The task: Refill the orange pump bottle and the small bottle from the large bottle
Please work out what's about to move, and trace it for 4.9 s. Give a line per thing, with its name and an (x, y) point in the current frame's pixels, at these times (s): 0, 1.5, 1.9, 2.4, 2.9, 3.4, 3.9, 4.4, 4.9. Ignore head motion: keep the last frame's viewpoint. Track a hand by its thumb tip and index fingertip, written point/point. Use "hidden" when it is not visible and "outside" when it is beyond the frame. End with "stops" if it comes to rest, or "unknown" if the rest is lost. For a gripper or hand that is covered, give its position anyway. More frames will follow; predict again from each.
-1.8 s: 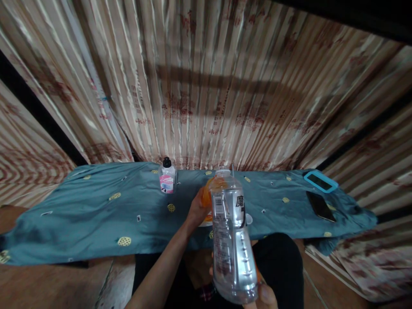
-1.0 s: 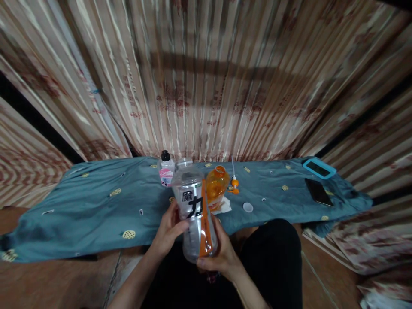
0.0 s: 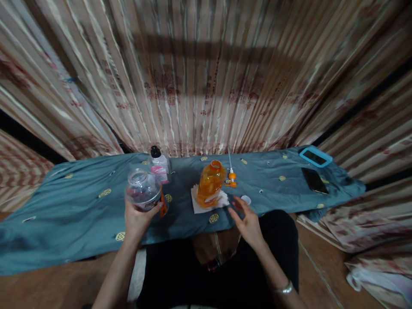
orange pump head with tube: (232, 178) (237, 173) (283, 189) (329, 194) (270, 133) (215, 165) (220, 157) (218, 156) (214, 157)
right hand: (227, 207)/(231, 197) (231, 172)/(233, 173) (274, 193)/(268, 183) (333, 204)/(301, 186) (266, 145)/(268, 154) (213, 165)/(214, 167) (235, 159)/(234, 155) (210, 171)/(206, 163) (205, 165)/(210, 160)

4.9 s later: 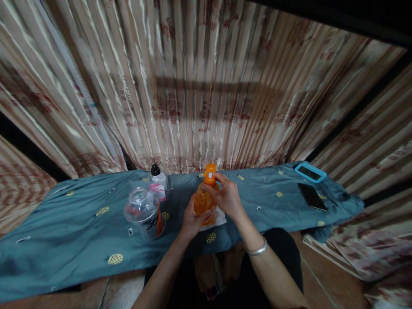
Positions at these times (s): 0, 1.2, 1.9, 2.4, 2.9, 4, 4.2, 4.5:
right hand: (201, 182)/(206, 177) (205, 190)/(206, 184) (205, 187)/(206, 186) (201, 184)/(207, 176) (202, 181)/(209, 177) (202, 184)/(210, 178) (205, 187)/(208, 176) (202, 185)/(209, 174)

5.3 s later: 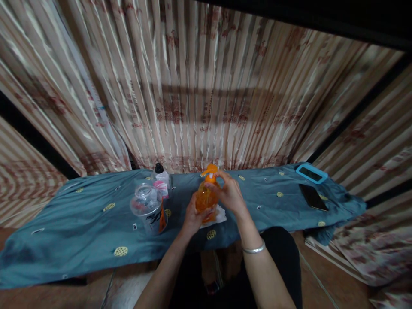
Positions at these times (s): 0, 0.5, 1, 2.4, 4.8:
white tissue: (218, 216) (218, 216) (218, 216) (227, 218) (216, 180)
right hand: (204, 181)/(209, 178) (202, 181)/(209, 176) (203, 181)/(206, 176) (230, 210)/(230, 216) (209, 191)/(208, 179)

